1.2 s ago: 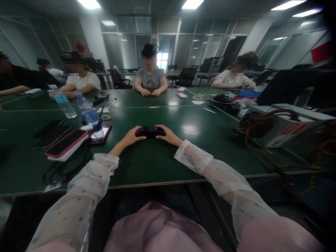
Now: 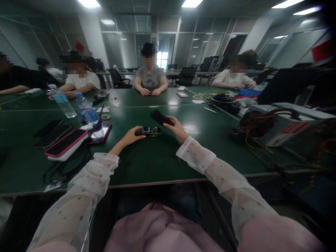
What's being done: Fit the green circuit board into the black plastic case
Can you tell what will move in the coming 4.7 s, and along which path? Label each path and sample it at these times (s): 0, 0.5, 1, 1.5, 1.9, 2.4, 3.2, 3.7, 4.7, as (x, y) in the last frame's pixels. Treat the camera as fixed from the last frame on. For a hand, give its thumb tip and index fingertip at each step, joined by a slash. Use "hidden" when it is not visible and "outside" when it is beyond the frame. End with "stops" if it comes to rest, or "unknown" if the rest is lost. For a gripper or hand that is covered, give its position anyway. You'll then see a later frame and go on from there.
black plastic case: (162, 119) (178, 118) (177, 120) (178, 120) (160, 122) (154, 127) (151, 131) (151, 131) (150, 125)
left hand: (145, 137)/(144, 128) (145, 137)/(144, 129) (145, 137)/(144, 129) (145, 137)/(144, 129) (145, 137)/(144, 128) (145, 137)/(143, 128) (145, 138)/(144, 128) (145, 138)/(144, 128) (145, 130)/(145, 123)
right hand: (164, 124)/(166, 117) (178, 123)/(183, 117) (177, 122)/(188, 116) (177, 124)/(184, 119) (162, 126)/(164, 119) (158, 133)/(159, 124) (157, 137)/(156, 127) (157, 138)/(156, 127) (155, 129)/(155, 120)

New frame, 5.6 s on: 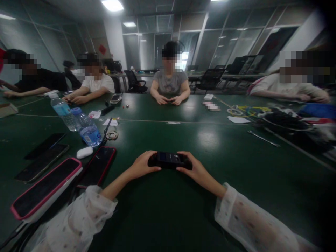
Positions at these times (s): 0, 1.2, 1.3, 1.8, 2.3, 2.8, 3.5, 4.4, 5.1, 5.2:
black plastic case: (171, 160) (198, 142) (199, 144) (198, 147) (196, 145) (179, 150) (176, 156) (170, 160) (174, 158) (174, 158)
right hand: (178, 168)/(178, 153) (197, 151)/(209, 143) (198, 150)/(210, 144) (197, 152)/(208, 144) (196, 150)/(204, 143) (186, 160)/(187, 146) (181, 166)/(181, 150) (177, 171)/(175, 154) (179, 167)/(178, 153) (179, 167)/(179, 153)

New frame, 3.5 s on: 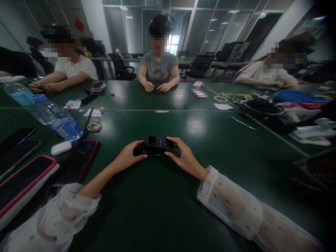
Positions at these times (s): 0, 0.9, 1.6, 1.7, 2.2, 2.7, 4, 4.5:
black plastic case: (162, 145) (156, 149) (161, 146) (161, 146) (172, 133) (186, 131) (174, 132) (160, 140)
right hand: (167, 154)/(167, 138) (164, 159)/(162, 143) (166, 156)/(165, 141) (166, 155)/(165, 141) (175, 141)/(180, 132) (186, 136)/(195, 130) (178, 141)/(183, 129) (168, 148)/(169, 134)

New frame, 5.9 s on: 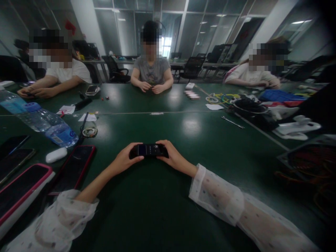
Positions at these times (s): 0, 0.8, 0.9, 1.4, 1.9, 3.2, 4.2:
black plastic case: (150, 150) (150, 150) (150, 150) (150, 150) (150, 150) (154, 144) (179, 133)
green circuit board with small screen: hidden hidden hidden hidden hidden (147, 152) (145, 146)
right hand: (159, 157)/(157, 144) (159, 157)/(157, 144) (159, 157)/(157, 144) (159, 157)/(157, 144) (158, 159)/(157, 144) (161, 152)/(164, 138) (179, 138)/(187, 130)

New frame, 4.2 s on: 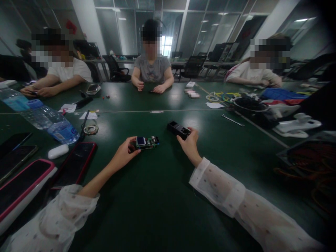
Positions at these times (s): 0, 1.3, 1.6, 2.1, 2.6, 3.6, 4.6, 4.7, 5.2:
black plastic case: (179, 130) (164, 131) (153, 138) (151, 141) (149, 142) (149, 144) (150, 146) stops
right hand: (179, 136)/(187, 128) (168, 140)/(172, 128) (160, 145)/(161, 132) (158, 147)/(157, 133) (157, 150)/(156, 135) (155, 152)/(155, 138) (157, 153)/(156, 140) stops

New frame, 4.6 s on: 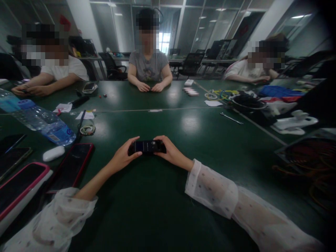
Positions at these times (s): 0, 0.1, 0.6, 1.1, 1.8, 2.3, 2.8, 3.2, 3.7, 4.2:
black plastic case: (148, 146) (148, 147) (148, 147) (149, 148) (149, 148) (148, 148) (148, 146) (150, 144) (154, 138) (171, 130)
right hand: (156, 153)/(154, 140) (156, 154)/(154, 141) (156, 153)/(154, 141) (157, 154)/(155, 140) (156, 154)/(155, 141) (156, 153)/(155, 141) (156, 153)/(154, 136) (157, 151)/(155, 138) (159, 144)/(161, 134) (172, 135)/(178, 128)

